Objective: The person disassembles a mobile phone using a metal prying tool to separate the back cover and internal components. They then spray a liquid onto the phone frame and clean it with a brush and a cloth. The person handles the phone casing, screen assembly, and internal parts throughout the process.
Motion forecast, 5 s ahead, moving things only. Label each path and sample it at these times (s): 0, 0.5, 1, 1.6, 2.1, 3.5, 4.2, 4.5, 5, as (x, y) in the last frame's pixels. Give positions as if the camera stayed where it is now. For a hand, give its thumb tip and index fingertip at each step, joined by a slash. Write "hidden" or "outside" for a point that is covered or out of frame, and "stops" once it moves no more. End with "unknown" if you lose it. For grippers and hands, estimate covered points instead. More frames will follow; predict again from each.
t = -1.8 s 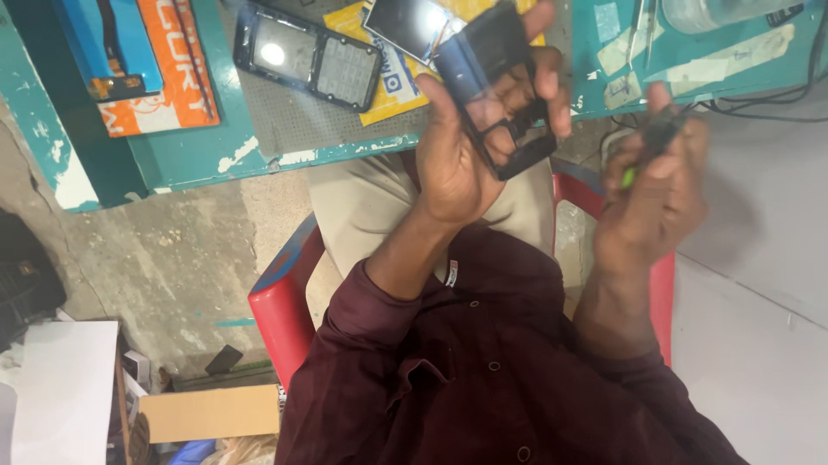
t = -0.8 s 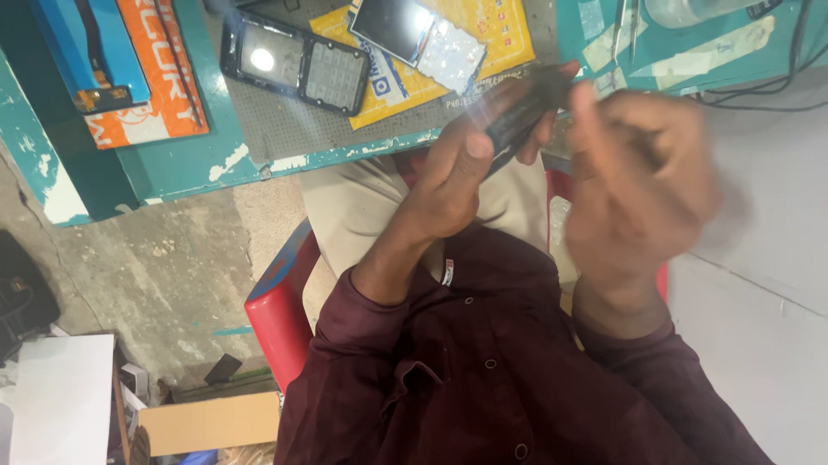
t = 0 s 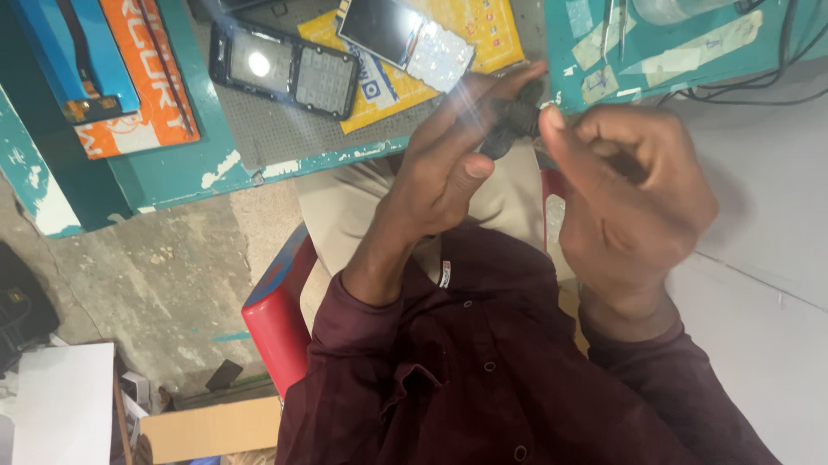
black phone frame: (507, 124) (471, 116) (465, 110) (468, 106) (423, 88) (448, 73) (422, 86) (416, 92) (444, 99)
green and black brush: (598, 149) (594, 108) (570, 136) (569, 153) (526, 202) (556, 137) (582, 110) (547, 155) (639, 113)
left hand: (479, 163)/(519, 84) (407, 73)/(493, 96) (421, 58)/(498, 62) (434, 55)/(494, 57) (382, 37)/(445, 21) (398, 42)/(449, 13) (464, 109)/(458, 49) (475, 114)/(444, 56) (504, 129)/(490, 77)
right hand: (576, 127)/(547, 116) (552, 94)/(542, 101) (528, 127)/(514, 133) (513, 132)/(506, 136) (496, 197)/(479, 204) (563, 144)/(575, 115) (560, 128)/(576, 65) (532, 165)/(568, 121) (529, 144)/(535, 145)

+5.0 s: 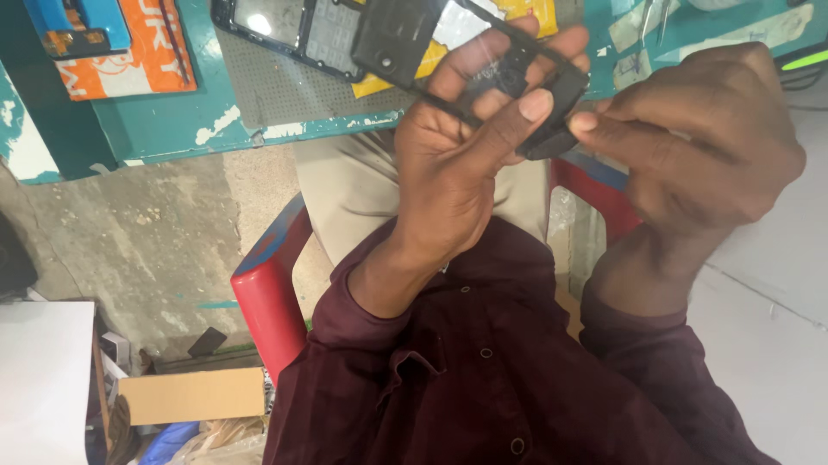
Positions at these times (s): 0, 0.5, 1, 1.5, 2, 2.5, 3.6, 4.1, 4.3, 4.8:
black phone frame: (468, 67) (436, 58) (441, 77) (443, 87) (435, 88) (456, 92) (469, 85) (461, 80) (436, 77) (414, 75)
green and black brush: (686, 97) (627, 117) (581, 169) (557, 189) (577, 141) (586, 100) (590, 99) (567, 106) (537, 130) (517, 147)
left hand: (531, 105)/(520, 46) (496, 91)/(480, 18) (479, 126)/(489, 73) (453, 103)/(487, 61) (347, 70)/(486, 73) (370, 66)/(499, 71) (399, 47)/(501, 52) (385, 47)/(474, 61) (349, 63)/(459, 62) (325, 84)/(451, 68)
right hand: (558, 123)/(564, 125) (561, 123)/(570, 102) (470, 176)/(517, 112) (508, 131)/(505, 146) (500, 162)/(547, 134) (467, 155)/(495, 122) (470, 151)/(493, 124) (465, 136)/(492, 111) (446, 136)/(482, 119) (448, 143)/(478, 145)

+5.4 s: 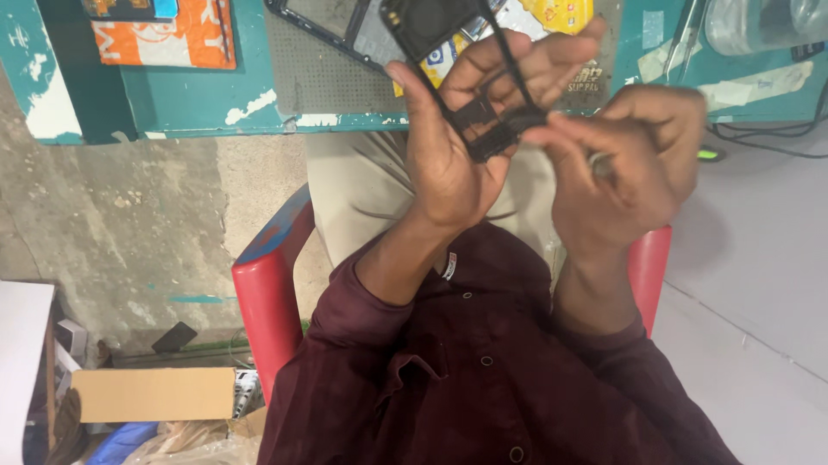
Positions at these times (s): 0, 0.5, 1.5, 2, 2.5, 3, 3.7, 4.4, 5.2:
black phone frame: (466, 67) (483, 98) (498, 73) (504, 89) (497, 116) (465, 52) outside (447, 32) (468, 105)
green and black brush: (605, 145) (598, 178) (568, 162) (621, 126) (641, 119) (654, 81) outside (627, 51) outside
left hand: (389, 77)/(510, 77) (410, 136)/(542, 103) (427, 68)/(550, 88) (426, 95)/(536, 70) (424, 96)/(534, 83) (378, 20)/(531, 19) outside outside/(501, 13) (422, 34)/(506, 115)
right hand: (522, 130)/(565, 112) (523, 147)/(553, 147) (509, 112)/(518, 122) (563, 112)/(575, 111) (543, 114)/(564, 102) (540, 78)/(559, 72) outside (511, 46)/(530, 29) (469, 84)/(499, 64)

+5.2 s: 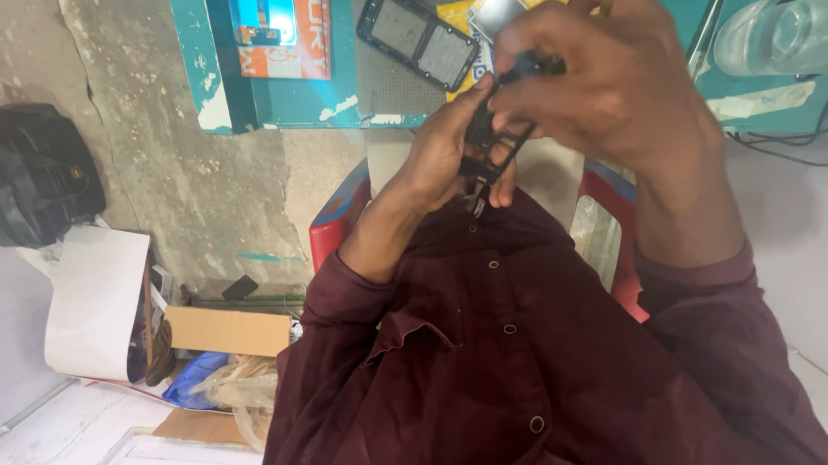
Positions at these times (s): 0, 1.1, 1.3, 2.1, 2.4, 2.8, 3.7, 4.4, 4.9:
black phone frame: (502, 123) (508, 112) (511, 112) (507, 106) (501, 109) (494, 121) (493, 113) (484, 126) (480, 126)
green and black brush: (556, 62) (581, 41) (589, 62) (605, 42) (638, 31) (641, 31) (614, 48) (644, 63) (632, 96)
left hand: (472, 74)/(530, 130) (478, 70)/(527, 116) (479, 65)/(517, 113) (473, 64)/(513, 111) (460, 71)/(537, 105) (457, 78)/(529, 109) (452, 91)/(518, 117) (439, 93)/(515, 109) (433, 94)/(506, 125)
right hand: (501, 117)/(519, 108) (523, 96)/(530, 80) (525, 71)/(530, 73) (529, 61)/(526, 60) (548, 39)/(555, 37) (513, 71)/(522, 59) (530, 46)/(535, 31) (538, 65)/(553, 53) (519, 102)/(536, 86)

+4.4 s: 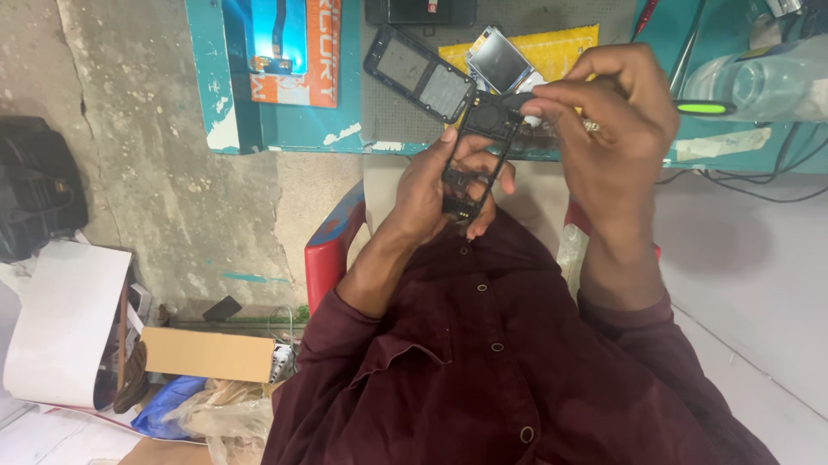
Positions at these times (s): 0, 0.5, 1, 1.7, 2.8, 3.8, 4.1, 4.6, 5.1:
black phone frame: (479, 155) (476, 155) (473, 150) (475, 152) (473, 146) (475, 153) (473, 155) (469, 158) (455, 190)
green and black brush: (621, 106) (609, 134) (617, 134) (576, 141) (583, 145) (569, 118) (575, 113) (565, 114) (535, 133)
left hand: (439, 124)/(507, 141) (433, 125)/(499, 155) (429, 125)/(501, 143) (432, 132)/(503, 144) (431, 129)/(505, 138) (427, 137)/(509, 137) (429, 135)/(506, 135) (425, 135)/(492, 153) (417, 167)/(479, 172)
right hand: (529, 104)/(542, 94) (512, 135)/(528, 122) (546, 120)/(560, 108) (526, 126)/(531, 115) (516, 122)/(530, 113) (529, 113)/(533, 107) (527, 104)/(525, 105) (513, 105)/(509, 102) (491, 133)/(483, 127)

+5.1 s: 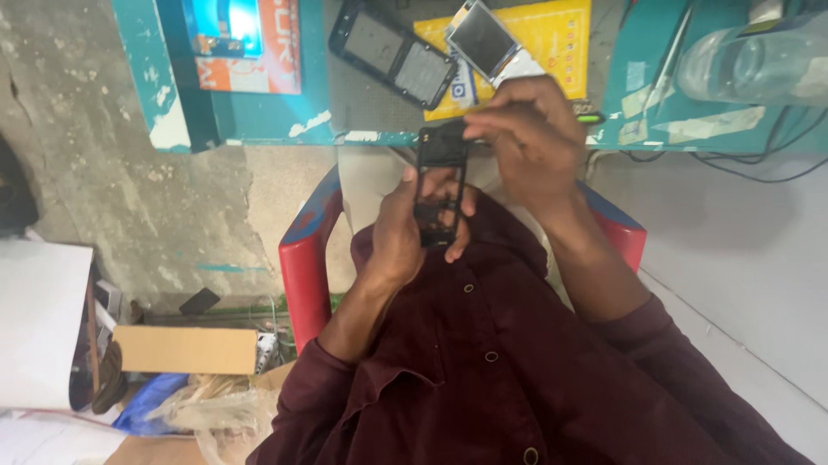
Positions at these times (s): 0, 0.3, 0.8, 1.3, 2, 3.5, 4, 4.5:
black phone frame: (440, 185) (440, 185) (446, 172) (407, 153) (394, 121) (350, 100) outside outside
green and black brush: (528, 125) (522, 137) (563, 143) (629, 1) outside stops
phone board with screen and white keypad: (494, 50) (494, 50) (494, 50) (494, 50) (507, 56) (518, 74) stops
left hand: (397, 162)/(464, 163) (399, 161)/(465, 171) (404, 146)/(469, 167) (363, 143)/(433, 143) (356, 111)/(416, 108) (309, 95)/(365, 80) outside outside
right hand: (478, 122)/(469, 117) (479, 130)/(474, 125) (504, 144)/(507, 142) outside (496, 133)/outside unknown

